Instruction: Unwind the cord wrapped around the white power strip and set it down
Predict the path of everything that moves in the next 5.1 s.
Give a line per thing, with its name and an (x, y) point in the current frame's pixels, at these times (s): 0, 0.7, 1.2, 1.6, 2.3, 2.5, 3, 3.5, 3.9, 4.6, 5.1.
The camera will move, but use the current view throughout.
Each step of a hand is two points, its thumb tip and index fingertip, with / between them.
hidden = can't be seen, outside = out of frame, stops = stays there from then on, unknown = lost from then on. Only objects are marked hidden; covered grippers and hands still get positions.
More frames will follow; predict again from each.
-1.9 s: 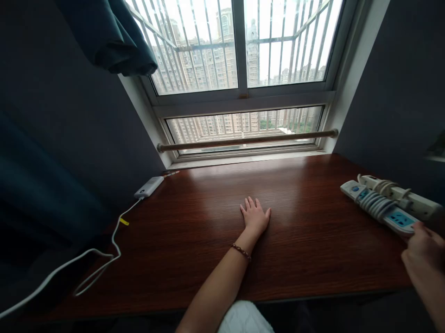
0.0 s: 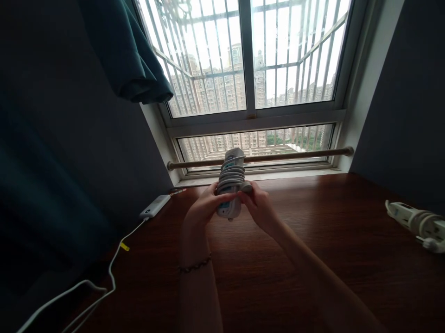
white power strip with blue sockets and grey cord: (232, 181) (242, 175) (229, 170) (227, 168) (256, 191) (263, 198) (244, 184) (251, 184) (259, 184) (277, 181) (277, 183)
left hand: (236, 193)/(234, 184) (251, 204)/(243, 191) (222, 183)/(228, 179) (223, 185)/(228, 180) (250, 213)/(255, 203) (248, 219)/(259, 210) (248, 200)/(246, 190) (255, 198)/(248, 187) (262, 204)/(252, 181) (282, 210)/(274, 193) (286, 209)/(272, 198)
right hand: (240, 192)/(241, 186) (243, 194)/(245, 183) (265, 173)/(264, 174) (263, 180)/(266, 180) unknown

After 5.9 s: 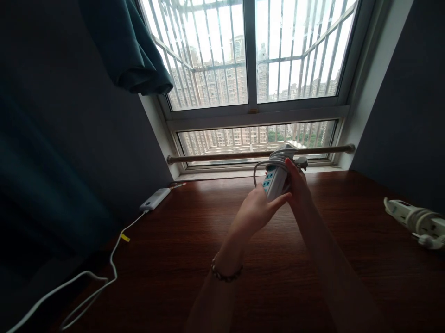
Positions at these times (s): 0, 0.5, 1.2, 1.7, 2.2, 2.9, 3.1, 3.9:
white power strip with blue sockets and grey cord: (277, 176) (287, 173) (277, 176) (280, 177) (278, 179) (278, 179) (278, 179) (264, 193)
left hand: (289, 196)/(276, 188) (297, 195)/(285, 187) (287, 195)/(271, 188) (291, 194)/(273, 187) (290, 196)/(268, 188) (291, 198)/(269, 189) (292, 198)/(268, 189) (256, 167)/(274, 172)
right hand: (286, 158)/(281, 162) (293, 158)/(303, 152) (277, 165)/(275, 162) (283, 161)/(287, 156) (283, 163)/(288, 159) (282, 161)/(283, 161) (281, 161)/(282, 160) (259, 181)/(263, 167)

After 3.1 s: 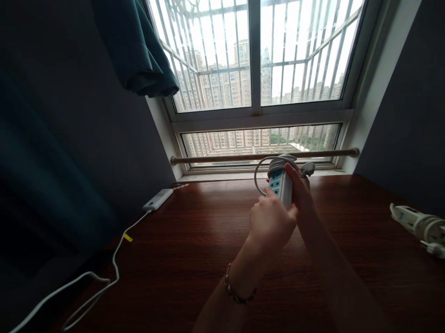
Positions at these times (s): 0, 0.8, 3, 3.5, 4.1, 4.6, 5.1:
white power strip with blue sockets and grey cord: (282, 182) (267, 196) (277, 211) (279, 215) (273, 214) (284, 221) (277, 218)
left hand: (296, 202)/(272, 192) (260, 169)/(278, 175) (271, 175)/(294, 190) (275, 178)/(304, 195) (273, 174)/(299, 194) (278, 178)/(304, 191) (273, 172)/(300, 190)
right hand: (285, 164)/(286, 163) (263, 184)/(267, 170) (282, 181)/(288, 153) (285, 178)/(290, 159) (282, 181)/(290, 160) (286, 180)/(287, 163) (287, 183)/(290, 151)

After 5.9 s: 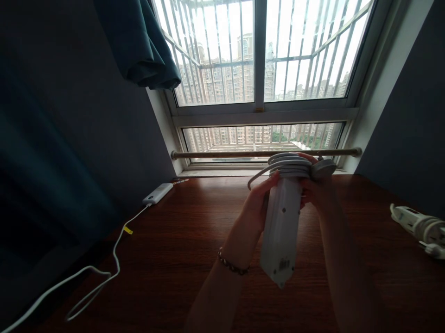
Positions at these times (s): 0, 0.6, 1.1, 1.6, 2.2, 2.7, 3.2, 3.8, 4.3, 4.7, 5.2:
white power strip with blue sockets and grey cord: (282, 220) (277, 222) (287, 228) (279, 228) (275, 224) (267, 222) (255, 239) (245, 244) (250, 241) stops
left hand: (278, 174)/(301, 181) (271, 166)/(303, 187) (280, 173)/(312, 187) (278, 171)/(306, 184) (277, 180)/(300, 190) (274, 218)/(282, 206) (250, 200)/(241, 177) (242, 172)/(239, 176) (251, 176)/(246, 175) (254, 176)/(251, 171) (268, 186)/(262, 173)
right hand: (296, 181)/(296, 157) (294, 179)/(293, 160) (302, 177)/(300, 163) (297, 185)/(294, 165) (293, 181)/(296, 168) (293, 169)/(301, 168) (259, 183)/(268, 180) (291, 162)/(290, 169) (261, 189)/(272, 188) (265, 187)/(270, 180) (266, 181)/(266, 168)

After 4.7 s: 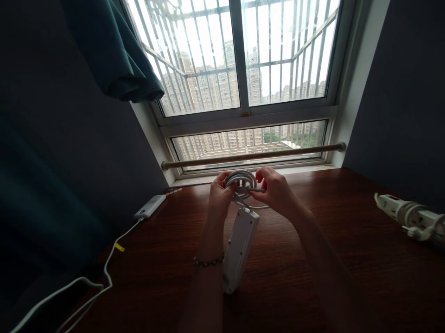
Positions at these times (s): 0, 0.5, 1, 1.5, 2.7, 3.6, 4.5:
white power strip with blue sockets and grey cord: (241, 248) (242, 246) (242, 249) (239, 256) (263, 237) (213, 200) (214, 201)
left hand: (240, 180)/(238, 176) (254, 189)/(248, 177) (259, 195)/(259, 180) (251, 195)/(252, 189) unknown
right hand: (252, 191)/(256, 183) (254, 184)/(252, 172) (255, 183)/(260, 177) (270, 174)/(263, 171) (317, 157)/(324, 154) (323, 179)/(330, 176) (327, 191)/(313, 186)

